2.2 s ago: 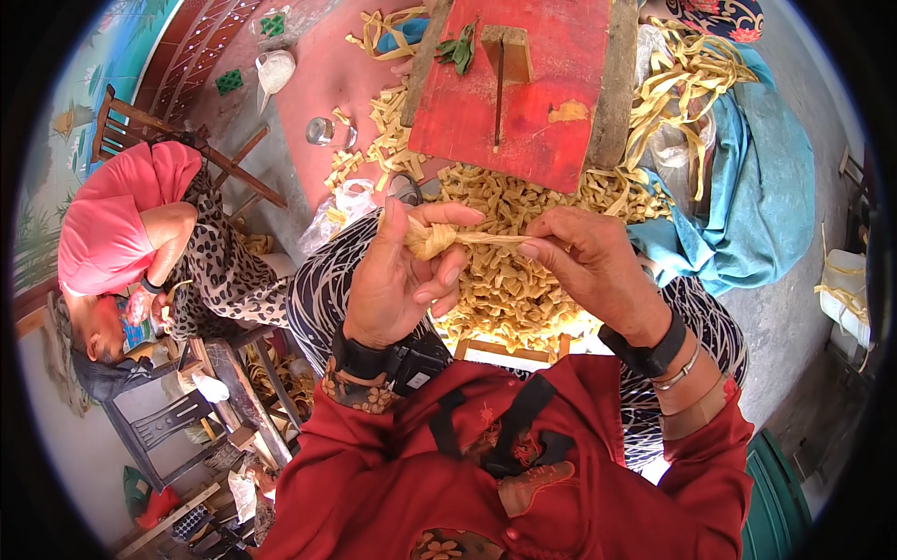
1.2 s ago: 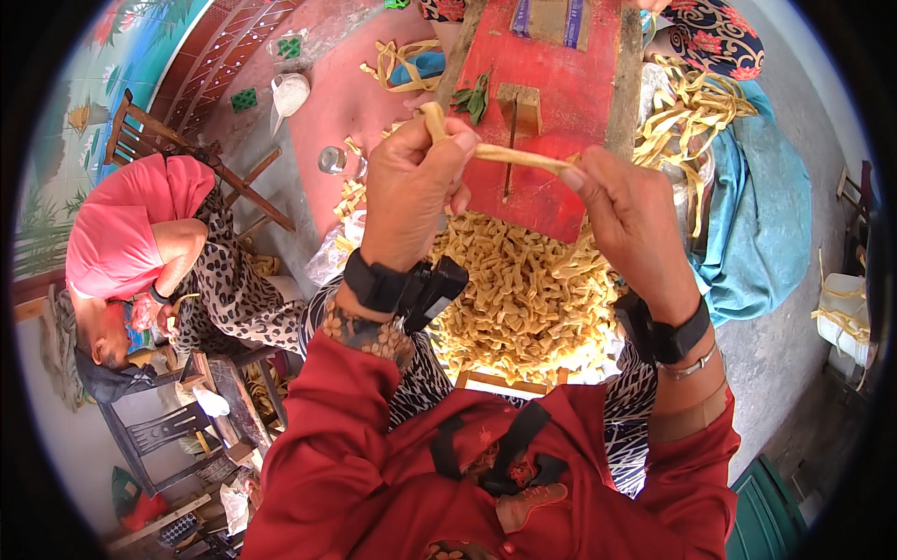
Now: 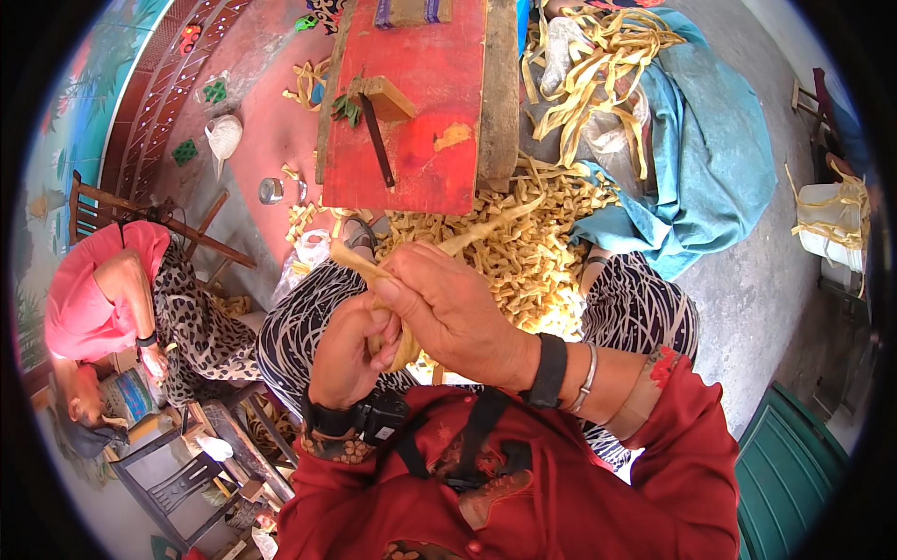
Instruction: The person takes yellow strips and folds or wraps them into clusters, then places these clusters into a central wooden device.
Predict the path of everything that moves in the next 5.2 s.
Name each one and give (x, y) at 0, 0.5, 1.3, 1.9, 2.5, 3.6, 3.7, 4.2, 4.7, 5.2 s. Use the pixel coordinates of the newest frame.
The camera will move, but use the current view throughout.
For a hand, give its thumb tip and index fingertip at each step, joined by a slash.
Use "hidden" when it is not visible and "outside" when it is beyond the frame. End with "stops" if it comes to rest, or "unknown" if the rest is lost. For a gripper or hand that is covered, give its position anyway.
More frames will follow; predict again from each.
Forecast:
long yellow strip: (367, 269) (367, 321) (405, 321) (386, 265) (398, 280) (417, 180) (386, 237) (400, 249) (358, 297) (364, 345)
left hand: (372, 313)/(386, 324) (374, 312)/(359, 302) (353, 293)/(418, 266) (322, 255)/(385, 242) (359, 257)/(393, 261) (336, 179)/(341, 184) (349, 238)/(358, 244) (380, 278)/(409, 283) (373, 325)/(370, 316) (342, 342)/(344, 307)
right hand: (384, 285)/(393, 287) (373, 299)/(393, 309) (409, 264)/(412, 250) (436, 255)/(456, 244) (415, 302)/(429, 288) (439, 192)/(464, 197) (412, 248)/(436, 251) (379, 414)/(380, 401) (378, 308)/(398, 318) (367, 335)/(389, 325)

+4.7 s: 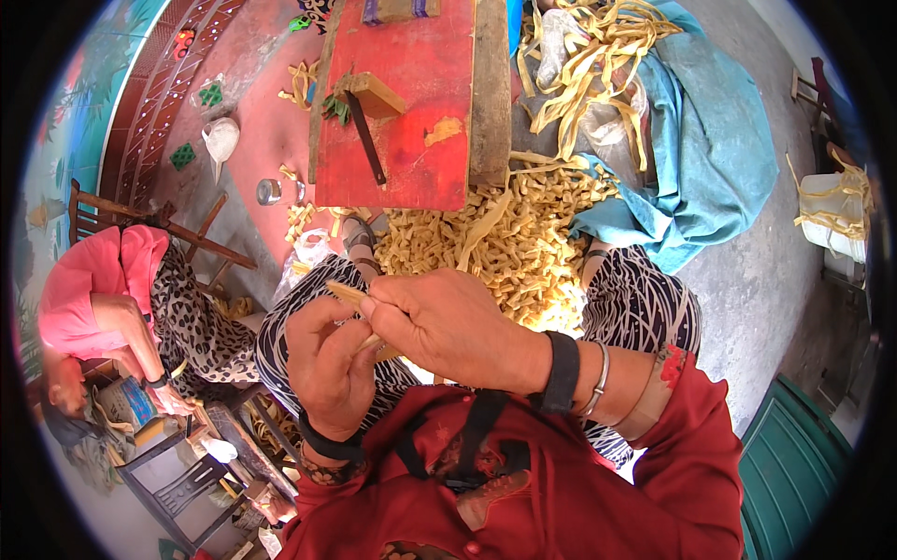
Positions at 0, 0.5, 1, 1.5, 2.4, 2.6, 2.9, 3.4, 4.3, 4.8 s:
long yellow strip: (353, 298) (359, 346) (404, 321) (371, 280) (349, 235) (353, 161) (427, 141) (432, 289) (369, 325) (377, 329)
left hand: (368, 326)/(364, 317) (336, 344)/(339, 309) (351, 301)/(403, 256) (259, 282)/(314, 259) (304, 229)/(309, 231) (311, 160)/(319, 160) (335, 155)/(340, 161) (412, 281)/(446, 296) (377, 321)/(365, 307) (391, 318)/(370, 265)
right hand: (373, 309)/(394, 318) (361, 337)/(384, 326) (399, 279)/(405, 238) (452, 263)/(479, 266) (415, 238)/(458, 240) (414, 153)/(455, 162) (450, 146)/(478, 155) (377, 406)/(390, 391) (375, 309)/(406, 315) (387, 300)/(401, 300)

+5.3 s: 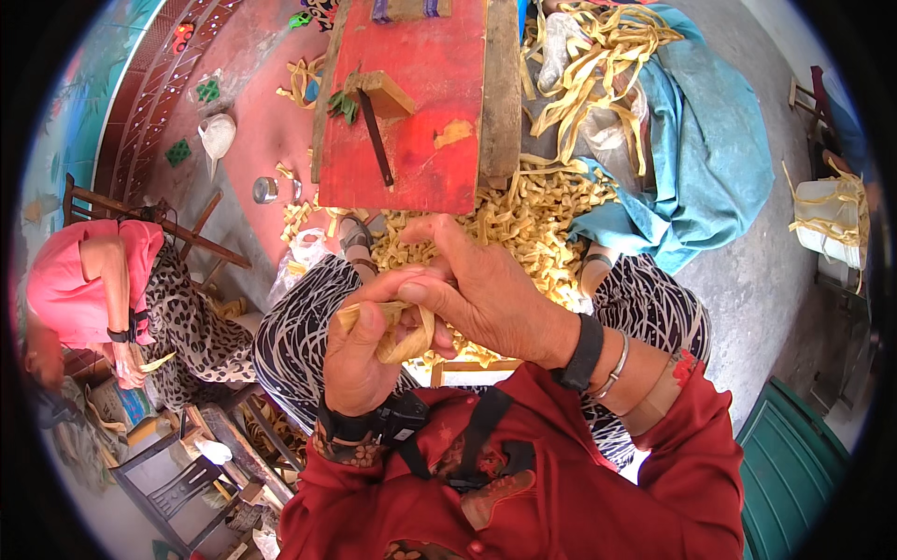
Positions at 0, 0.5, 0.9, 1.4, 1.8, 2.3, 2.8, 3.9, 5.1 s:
long yellow strip: (406, 333) (387, 297) (388, 288) (395, 290) (395, 278) (374, 236) (429, 146) (374, 261) (381, 301)
left hand: (363, 301)/(422, 268) (298, 288)/(350, 277) (333, 267)/(398, 263) (345, 273)/(380, 279) (357, 265)/(377, 269) (326, 222)/(337, 221) (348, 158)/(351, 162) (393, 313)/(396, 314) (396, 308)/(383, 232)
right hand: (409, 286)/(415, 243) (439, 289)/(470, 283) (438, 296)/(460, 285) (444, 298)/(471, 287) (439, 283)/(463, 281) (443, 250)/(474, 251) (465, 154)/(472, 158) (394, 272)/(401, 281) (402, 275)/(383, 276)

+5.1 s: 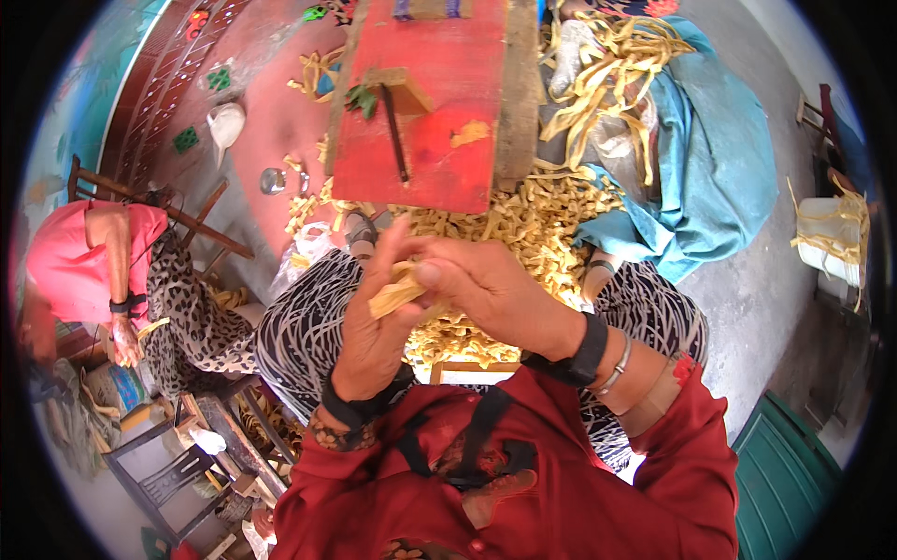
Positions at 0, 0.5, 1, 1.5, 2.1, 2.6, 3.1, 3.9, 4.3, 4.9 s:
long yellow strip: (397, 293) (424, 301) (397, 264) (413, 260) (400, 166) (424, 165) (414, 222) (459, 252) (470, 297) (518, 311)
left hand: (412, 300)/(400, 225) (367, 263)/(443, 247) (284, 250)/(345, 233) (381, 250)/(403, 248) (350, 158)/(360, 159) (379, 150)/(375, 159) (407, 298)/(408, 276) unknown
right hand: (421, 268)/(400, 269) (447, 256)/(447, 243) (476, 269)/(501, 273) (451, 274)/(467, 273) (475, 177)/(504, 192) (475, 178)/(498, 184) (452, 228)/(473, 227) (492, 280)/(512, 282) (491, 322)/(507, 324) (535, 337)/(519, 329)

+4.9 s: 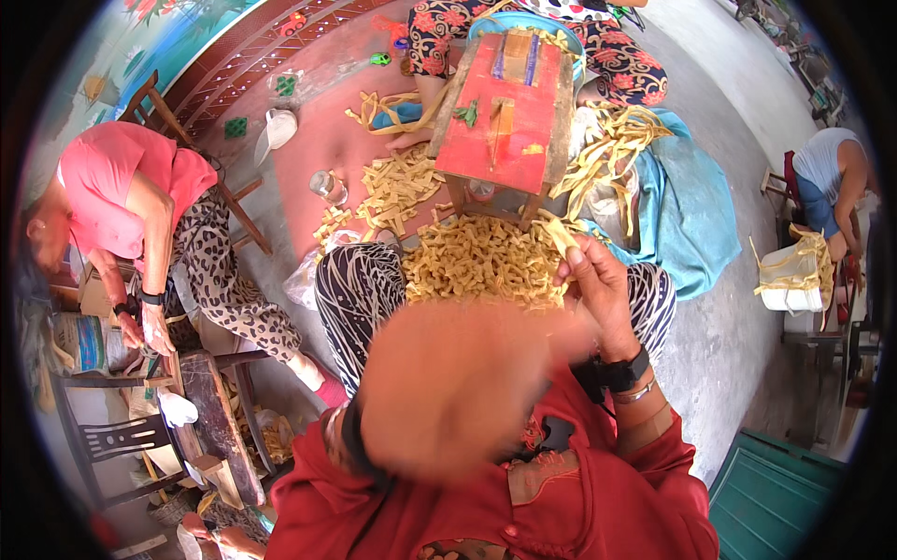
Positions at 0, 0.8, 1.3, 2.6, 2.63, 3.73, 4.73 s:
long yellow strip: (559, 235) (519, 291) (478, 278) (497, 328) (494, 327) (480, 222) (436, 330)
left hand: (542, 356)/(563, 346) (482, 279)/(488, 300) (481, 298)/(476, 281) (482, 291)/(523, 292) (477, 289)/(519, 289) (449, 204)/(455, 209) (490, 260)/(507, 281)
right hand: (571, 250)/(558, 253) (525, 280)/(499, 283) (492, 272)/(491, 297) (534, 285)/(519, 280) (542, 283)/(527, 286) (529, 231)/(542, 248) (465, 309)/(473, 306)

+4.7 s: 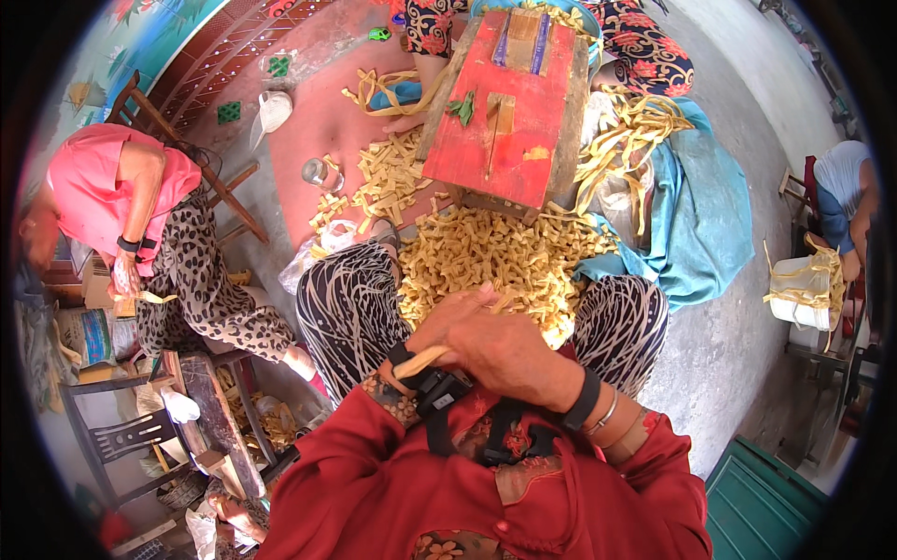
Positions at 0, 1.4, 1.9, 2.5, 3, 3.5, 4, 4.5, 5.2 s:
long yellow strip: (423, 360) (474, 355) (478, 354) (493, 326) (463, 315) (492, 146) (516, 213) (458, 305) (463, 312)
left hand: (487, 281)/(505, 302) (466, 352)/(483, 330) (486, 356)/(504, 315) (438, 302)/(484, 300) (432, 286)/(436, 288) (464, 137)/(468, 139) (470, 211)/(466, 222) (450, 302)/(474, 315) (460, 355)/(460, 351)
right hand: (452, 346)/(461, 343) (486, 354)/(484, 342) (503, 338)/(495, 316) (551, 336)/(556, 341) (506, 335)/(523, 345) (538, 150)/(561, 165) (532, 228)/(545, 235) (445, 390)/(446, 386) (475, 323)/(479, 337)

